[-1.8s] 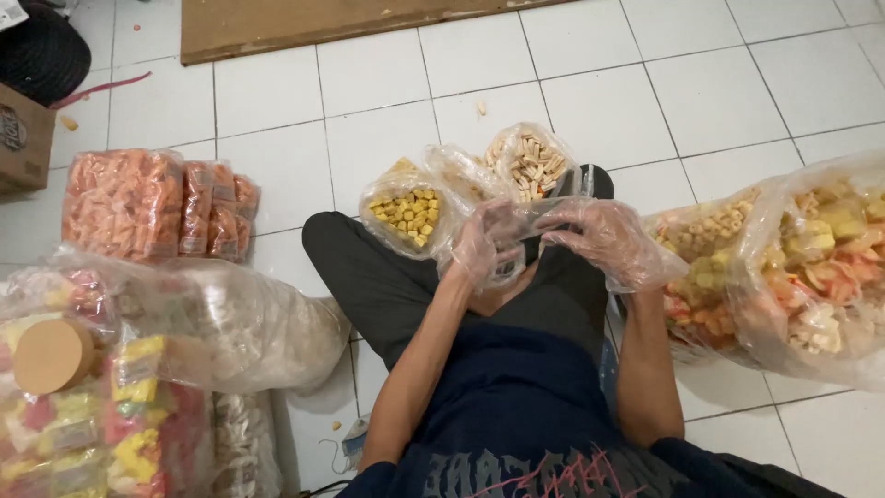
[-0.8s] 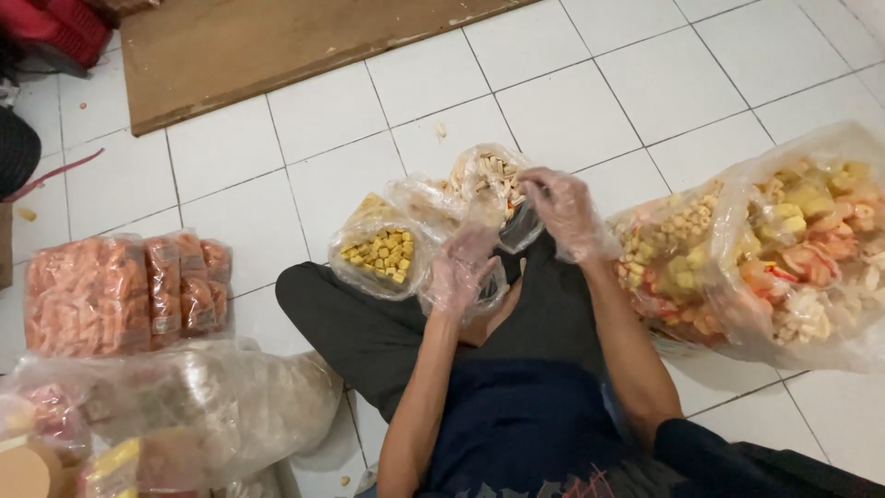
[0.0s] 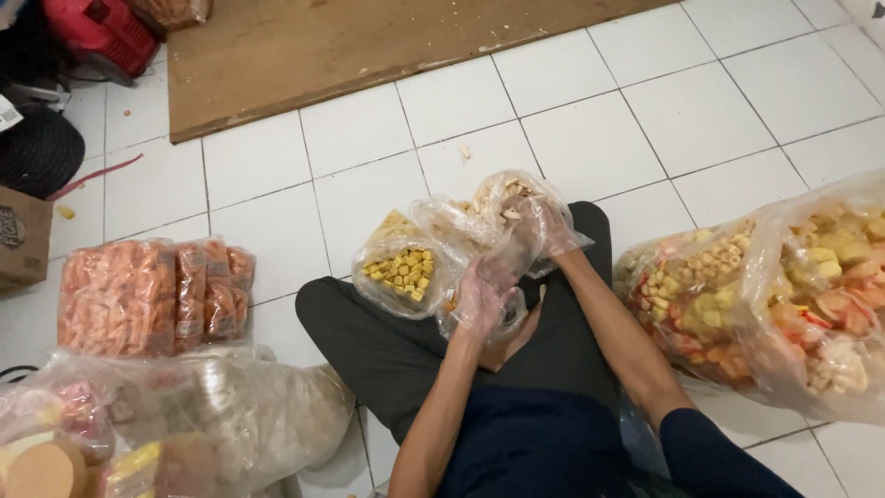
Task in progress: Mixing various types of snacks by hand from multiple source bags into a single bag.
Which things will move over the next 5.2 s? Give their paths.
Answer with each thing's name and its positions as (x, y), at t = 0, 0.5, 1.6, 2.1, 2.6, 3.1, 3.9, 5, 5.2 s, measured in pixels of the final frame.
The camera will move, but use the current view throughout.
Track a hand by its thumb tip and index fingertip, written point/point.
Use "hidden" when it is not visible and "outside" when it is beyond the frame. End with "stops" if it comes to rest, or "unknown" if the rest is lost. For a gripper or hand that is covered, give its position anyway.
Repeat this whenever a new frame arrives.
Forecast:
small clear plastic bag: (503, 257) (507, 261) (507, 252) (505, 252) (503, 249) (503, 255) (506, 258) (477, 250) (478, 250)
left hand: (478, 254)/(492, 259) (478, 257)/(489, 260) (478, 257)/(489, 261) (478, 256)/(488, 260) (472, 253)/(487, 258) (473, 250)/(491, 250) (474, 251)/(490, 236) (448, 252)/(465, 249) (448, 252)/(465, 250)
right hand: (516, 223)/(508, 204) (521, 245)/(513, 237) (527, 249)/(523, 230) (527, 253)/(519, 238) (525, 250)/(522, 230) (519, 281)/(512, 257) (531, 274)/(534, 271) (510, 251)/(515, 240) (512, 252)/(520, 246)

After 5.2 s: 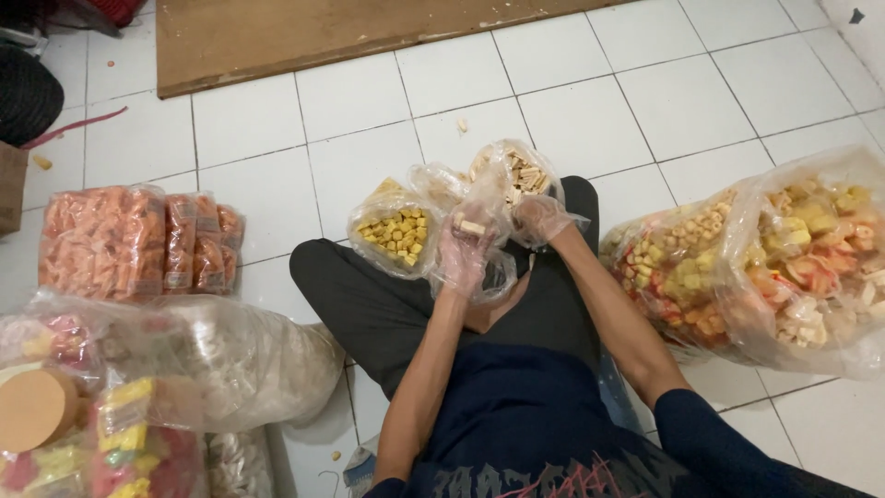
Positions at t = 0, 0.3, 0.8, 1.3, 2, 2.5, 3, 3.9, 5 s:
small clear plastic bag: (478, 212) (481, 213) (485, 211) (486, 214) (483, 217) (482, 216) (483, 214) (497, 223) (482, 216)
bunch of pale snack sticks: hidden hidden hidden hidden hidden (561, 161) (524, 181) hidden hidden
left hand: (449, 212)/(465, 211) (451, 213)/(467, 214) (455, 214)/(472, 213) (458, 213)/(474, 214) (453, 214)/(471, 212) (453, 217)/(467, 219) (454, 217)/(467, 219) (467, 213)/(484, 205) (452, 223)/(472, 221)
right hand: (509, 222)/(517, 218) (517, 227)/(521, 225) (503, 210)/(510, 204) (501, 222)/(503, 208) (504, 221)/(522, 202) (548, 174)/(552, 152) (519, 192)/(515, 173) (502, 234)/(521, 224) (529, 183)/(528, 174)

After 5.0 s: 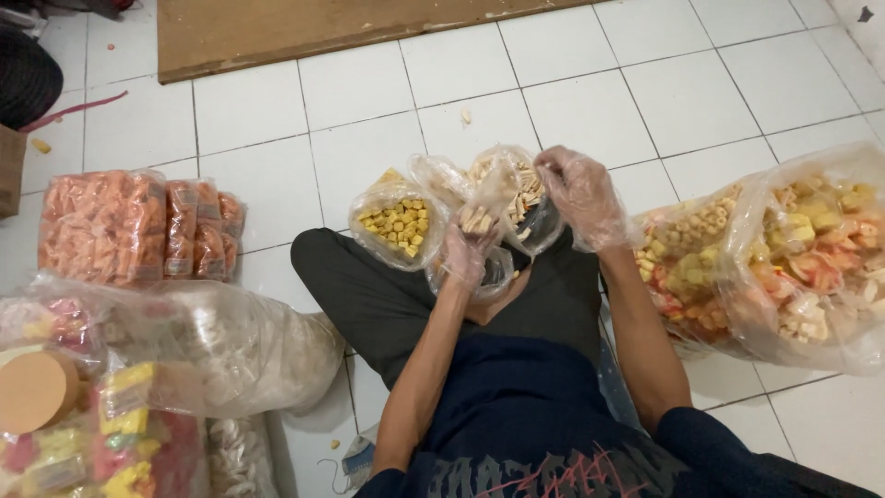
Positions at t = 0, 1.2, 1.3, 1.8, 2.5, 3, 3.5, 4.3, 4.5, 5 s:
right hand: (534, 174)/(533, 165) (511, 217)/(509, 201) (511, 220)/(508, 206) (542, 204)/(535, 193) (537, 183)/(537, 172) (510, 216)/(511, 212) (500, 209)/(503, 207) (505, 205)/(507, 201) (515, 202)/(519, 199) (576, 167)/(563, 158)

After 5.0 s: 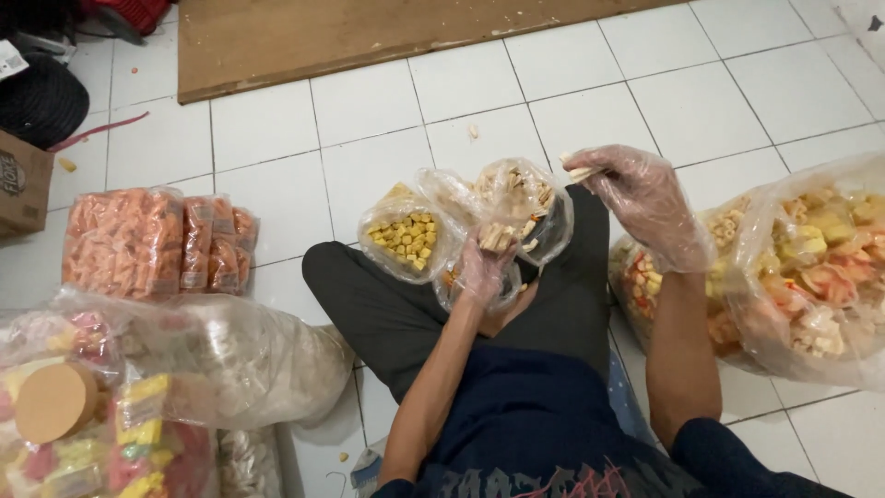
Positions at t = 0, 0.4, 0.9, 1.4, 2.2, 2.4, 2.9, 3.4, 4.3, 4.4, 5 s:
bunch of pale snack sticks: (581, 173) (524, 206) (515, 211) hidden hidden hidden hidden hidden hidden hidden hidden
bunch of pale snack sticks: hidden hidden hidden hidden hidden hidden hidden hidden (563, 172) (535, 179) (530, 196)
right hand: (582, 175)/(568, 166) (536, 205)/(522, 197) (525, 198)/(518, 186) (503, 255)/(504, 244) (548, 196)/(541, 193) (533, 222)/(533, 218) (526, 222)/(522, 213) (524, 214)/(521, 210) (549, 189)/(553, 178) (529, 200)/(533, 189) (540, 205)/(530, 201)

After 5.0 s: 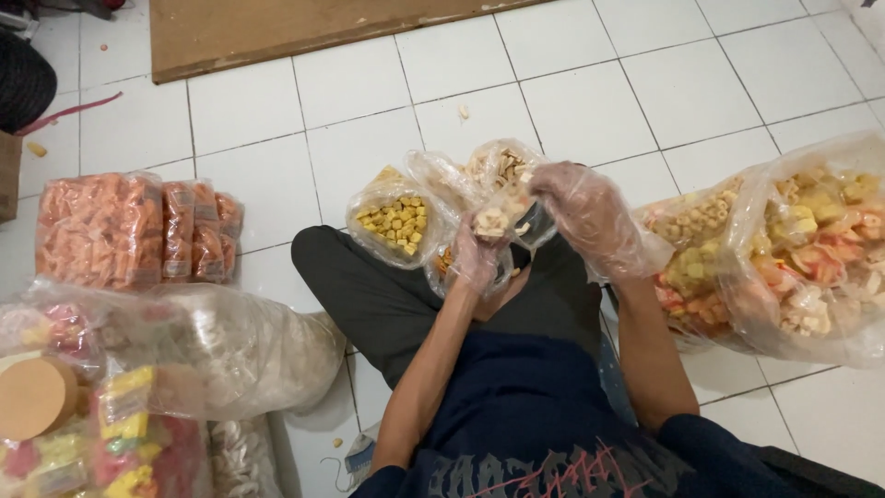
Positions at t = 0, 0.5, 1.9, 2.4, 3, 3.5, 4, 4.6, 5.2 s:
bunch of pale snack sticks: hidden hidden (559, 165) (515, 183) (509, 199) hidden hidden hidden hidden
right hand: (537, 191)/(527, 186) (540, 192)/(538, 183) (544, 176)/(548, 162) (517, 190)/(514, 180) (517, 199)/(516, 191) (502, 203)/(500, 179) (537, 184)/(538, 176) (507, 212)/(510, 211) (519, 222)/(520, 219)

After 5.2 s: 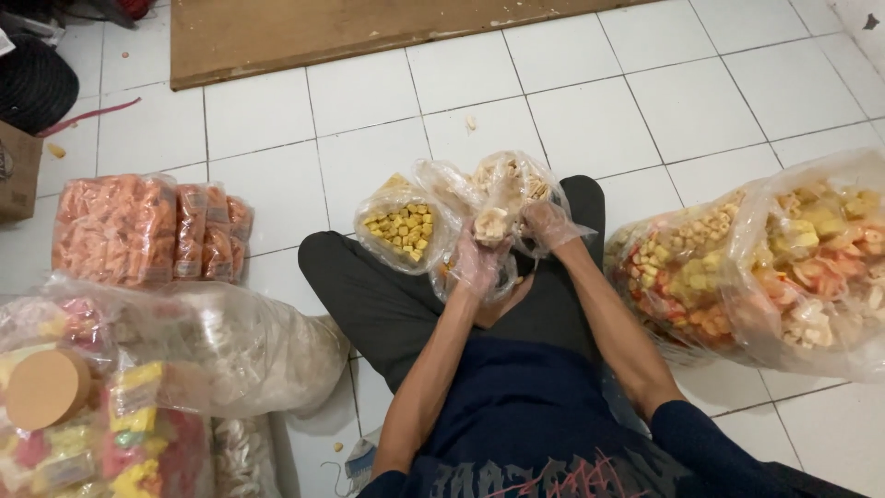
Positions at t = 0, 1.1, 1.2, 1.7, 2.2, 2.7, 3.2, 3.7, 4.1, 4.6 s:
small clear plastic bag: (494, 219) (512, 218) (512, 216) (517, 213) (516, 211) (509, 229) (511, 230) (509, 228) (513, 222) (519, 216)
bunch of pale snack sticks: hidden (593, 154) (573, 160) (578, 162) hidden hidden hidden hidden hidden hidden
left hand: (471, 214)/(488, 219) (481, 214)/(497, 220) (482, 213)/(499, 219) (486, 208)/(507, 215) (484, 205)/(506, 212) (486, 218)/(505, 225) (489, 219)/(508, 225) (487, 216)/(506, 224) (486, 215)/(506, 222) (488, 209)/(508, 217)
right hand: (524, 230)/(526, 227) (580, 156)/(591, 145) (562, 166)/(571, 153) (565, 163)/(570, 154) (578, 173)/(573, 167) (515, 180)/(516, 169) (507, 192)/(506, 182) (500, 201)/(499, 189) (522, 199)/(520, 190) (577, 175)/(590, 165)

